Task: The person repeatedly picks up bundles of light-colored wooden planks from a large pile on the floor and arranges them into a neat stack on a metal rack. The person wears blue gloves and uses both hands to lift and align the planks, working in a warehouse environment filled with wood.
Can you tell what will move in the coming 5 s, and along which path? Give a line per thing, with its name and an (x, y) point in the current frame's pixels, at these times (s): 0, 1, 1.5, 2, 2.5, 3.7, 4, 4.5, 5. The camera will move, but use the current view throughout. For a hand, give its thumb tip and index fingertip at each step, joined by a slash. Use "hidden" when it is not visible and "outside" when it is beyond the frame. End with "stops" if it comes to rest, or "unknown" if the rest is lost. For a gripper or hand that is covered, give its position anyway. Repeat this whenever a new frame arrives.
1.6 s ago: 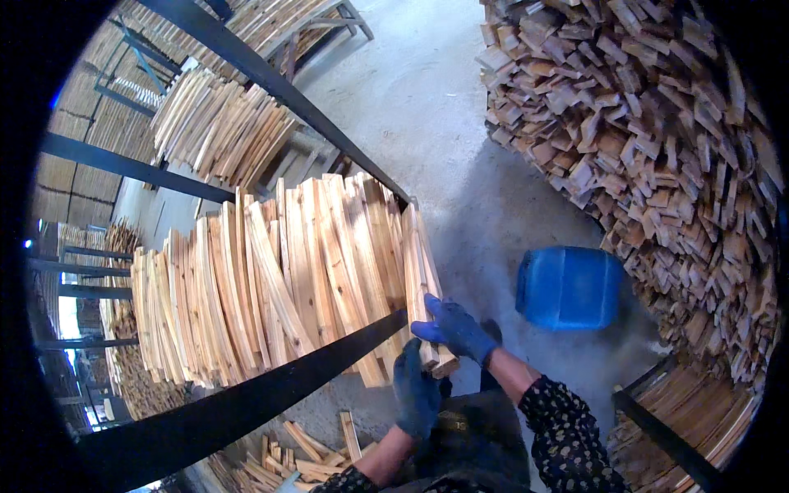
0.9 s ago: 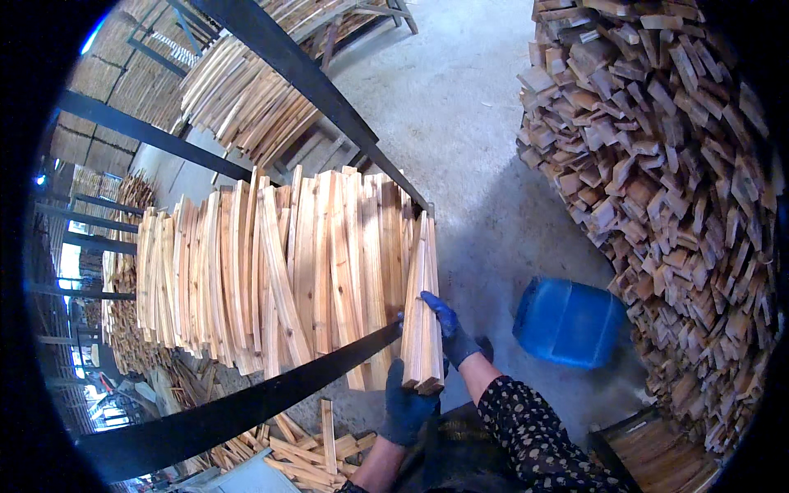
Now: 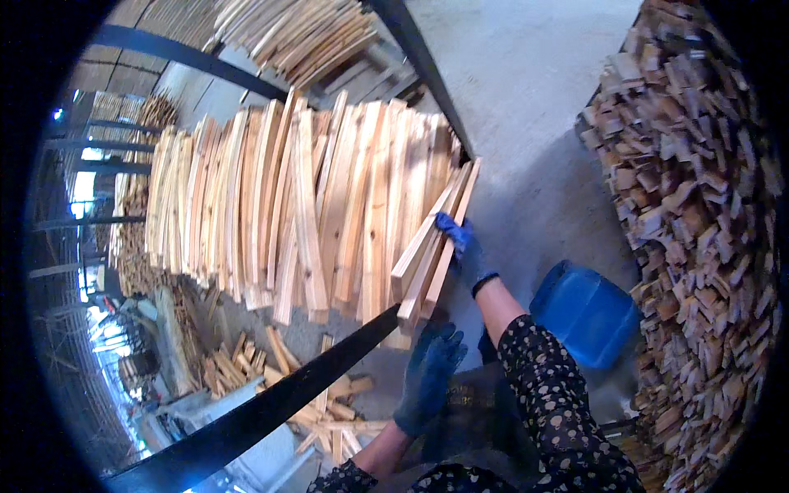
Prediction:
bundle of light wooden planks: (438, 244) (443, 251) (441, 241) (432, 244) (424, 239) (425, 228) (433, 219) (440, 218) (450, 233)
left hand: (444, 345)/(446, 327) (352, 313)/(363, 299) (398, 255)/(414, 232) (392, 236)/(413, 235) (388, 232)/(414, 231) (408, 286)/(411, 268) (400, 286)/(410, 274) (413, 285)/(417, 236) (407, 282)/(414, 245)
right hand: (437, 220)/(444, 214) (456, 222)/(448, 217) (463, 217)/(447, 218) (458, 211)/(441, 210) (447, 212)/(444, 208) (510, 264)/(498, 270) (522, 312)/(526, 297) (533, 328)/(531, 311) (453, 236)/(448, 231)

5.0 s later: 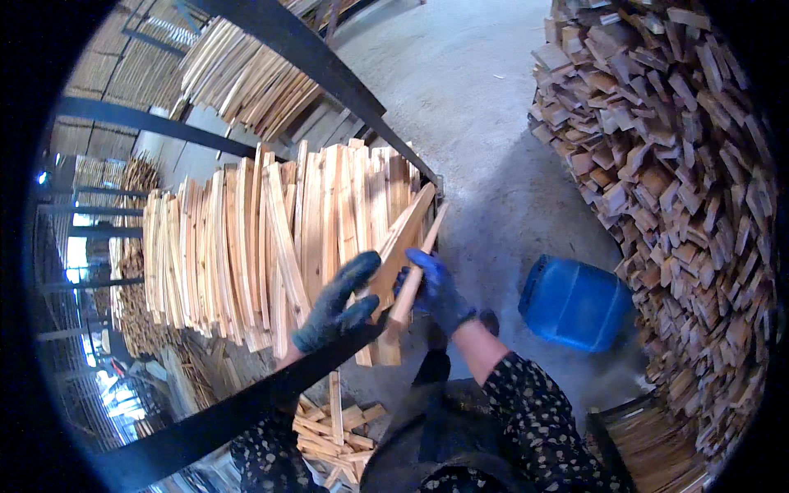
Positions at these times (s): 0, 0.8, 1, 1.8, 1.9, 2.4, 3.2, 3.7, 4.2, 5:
bundle of light wooden planks: (407, 253) (470, 301) (483, 311) (420, 269) (406, 269) (393, 249) (403, 263) (416, 269) (396, 267) (362, 262)
left hand: (371, 302)/(372, 269) (371, 295)/(375, 285) (387, 314)/(384, 305) (392, 313)/(373, 279) (388, 316)/(371, 283) (373, 306)/(359, 269) (363, 295)/(369, 268) (370, 304)/(374, 274) (366, 311)/(365, 277) (368, 302)/(365, 268)
right hand: (412, 255)/(410, 252) (471, 302)/(469, 287) (486, 313)/(482, 298) (413, 272)/(414, 257) (407, 278)/(410, 260) (393, 234)/(398, 230) (436, 268)/(422, 274) (460, 339)/(469, 301) (421, 322)/(426, 282) (347, 235)/(374, 237)

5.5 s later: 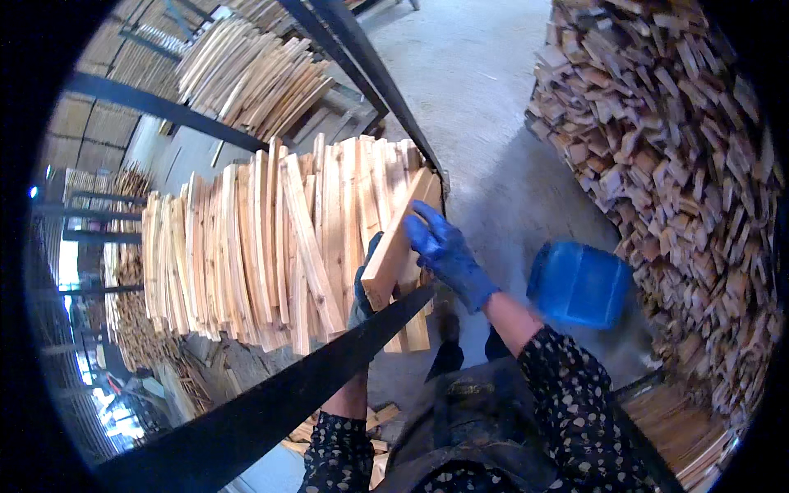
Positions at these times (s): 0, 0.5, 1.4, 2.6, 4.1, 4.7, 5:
bunch of pale wooden boards: hidden hidden hidden hidden (235, 437) (229, 430) (221, 416)
left hand: (402, 282)/(393, 255) (370, 351)/(371, 332) (319, 409)/(321, 404) (222, 397)/(222, 401) (187, 395)/(192, 391) (213, 417)/(221, 413) (209, 415)/(214, 412)
right hand: (414, 223)/(417, 212) (447, 360)/(449, 353) (293, 380)/(296, 373) (191, 351)/(192, 354) (216, 434)/(223, 444) (210, 425)/(219, 426) (198, 406)/(207, 408)

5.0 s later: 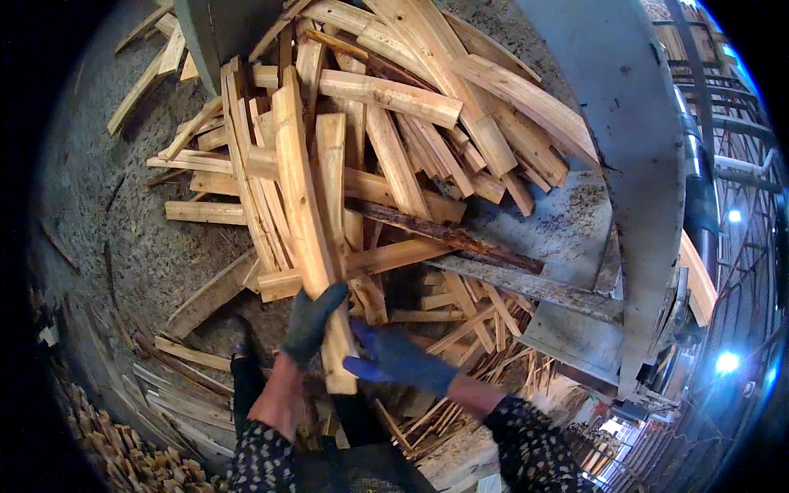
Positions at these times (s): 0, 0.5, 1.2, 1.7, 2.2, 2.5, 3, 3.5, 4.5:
bunch of pale wooden boards: (311, 234) (264, 277) (287, 143) (317, 266) (286, 353) (172, 271) (181, 270) (178, 275) (177, 282)
dark bark-covered wood strip: (444, 233) (393, 283) hidden hidden hidden hidden hidden hidden hidden
tan wooden plank: (360, 264) (360, 264) (350, 264) (400, 314) (352, 404) hidden hidden hidden hidden
left hand: (338, 287)/(332, 279) (285, 357)/(277, 343) (295, 169)/(280, 153) (346, 345)/(336, 333) (285, 478)/(283, 444) (191, 324)/(196, 317) (206, 311)/(206, 310) (186, 314)/(194, 308) (190, 306)/(180, 307)
right hand: (354, 355)/(350, 320) (466, 344)/(467, 321) (328, 261)/(310, 257) (395, 336)/(379, 329) (319, 483)/(322, 462) (194, 317)/(195, 294) (219, 299)/(232, 273) (187, 277)/(190, 237) (199, 271)/(197, 257)

